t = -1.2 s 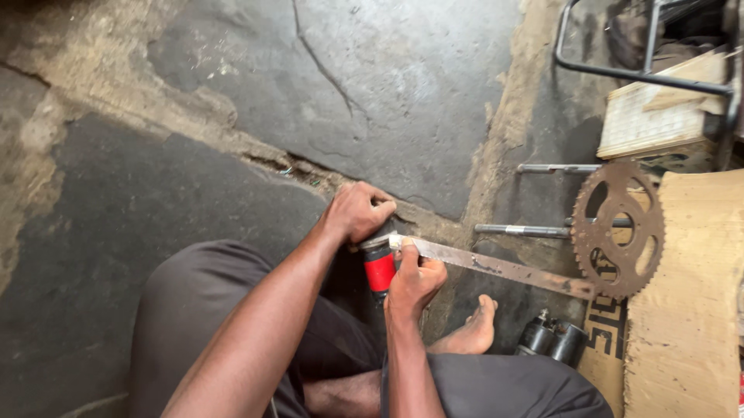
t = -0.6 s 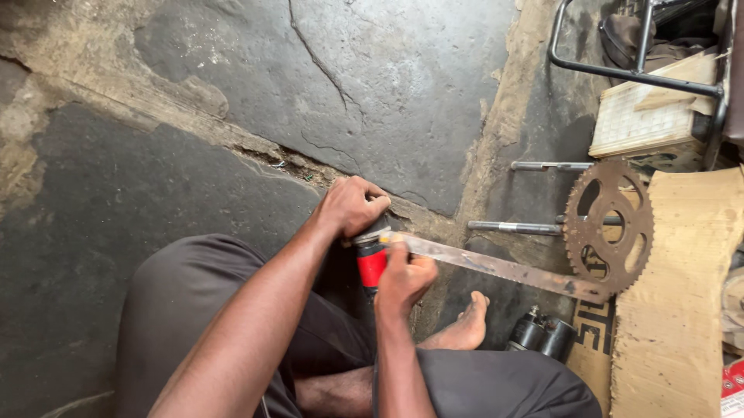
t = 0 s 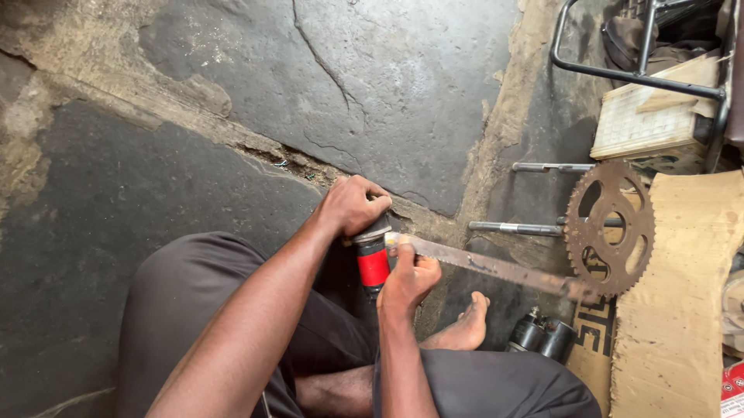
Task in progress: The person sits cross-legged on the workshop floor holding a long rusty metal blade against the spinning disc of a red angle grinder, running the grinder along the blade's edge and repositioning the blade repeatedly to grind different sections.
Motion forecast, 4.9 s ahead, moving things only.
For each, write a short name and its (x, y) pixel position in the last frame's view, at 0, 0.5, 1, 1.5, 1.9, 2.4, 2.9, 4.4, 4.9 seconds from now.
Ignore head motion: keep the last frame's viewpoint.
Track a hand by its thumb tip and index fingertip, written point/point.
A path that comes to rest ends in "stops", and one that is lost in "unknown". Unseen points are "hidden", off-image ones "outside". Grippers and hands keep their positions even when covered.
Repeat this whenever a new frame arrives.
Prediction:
long rusty saw blade: (491, 266) (475, 251) (491, 296) (491, 292) (478, 304) (486, 311) (485, 274) (492, 287) (487, 278)
left hand: (386, 201)/(384, 195) (384, 203)/(383, 197) (380, 213)/(382, 206) (382, 209)/(382, 201) (390, 203)/(383, 201) (394, 198)/(385, 197) (401, 191)/(385, 191) (398, 194)/(384, 194) (388, 194)/(382, 199)
right hand: (403, 240)/(398, 241) (392, 249)/(390, 246) (402, 249)/(405, 241) (401, 240)/(405, 233) (396, 232)/(398, 223) (401, 232)/(404, 222) (403, 238)/(399, 234) (398, 242)/(395, 243) (398, 247)/(393, 246)

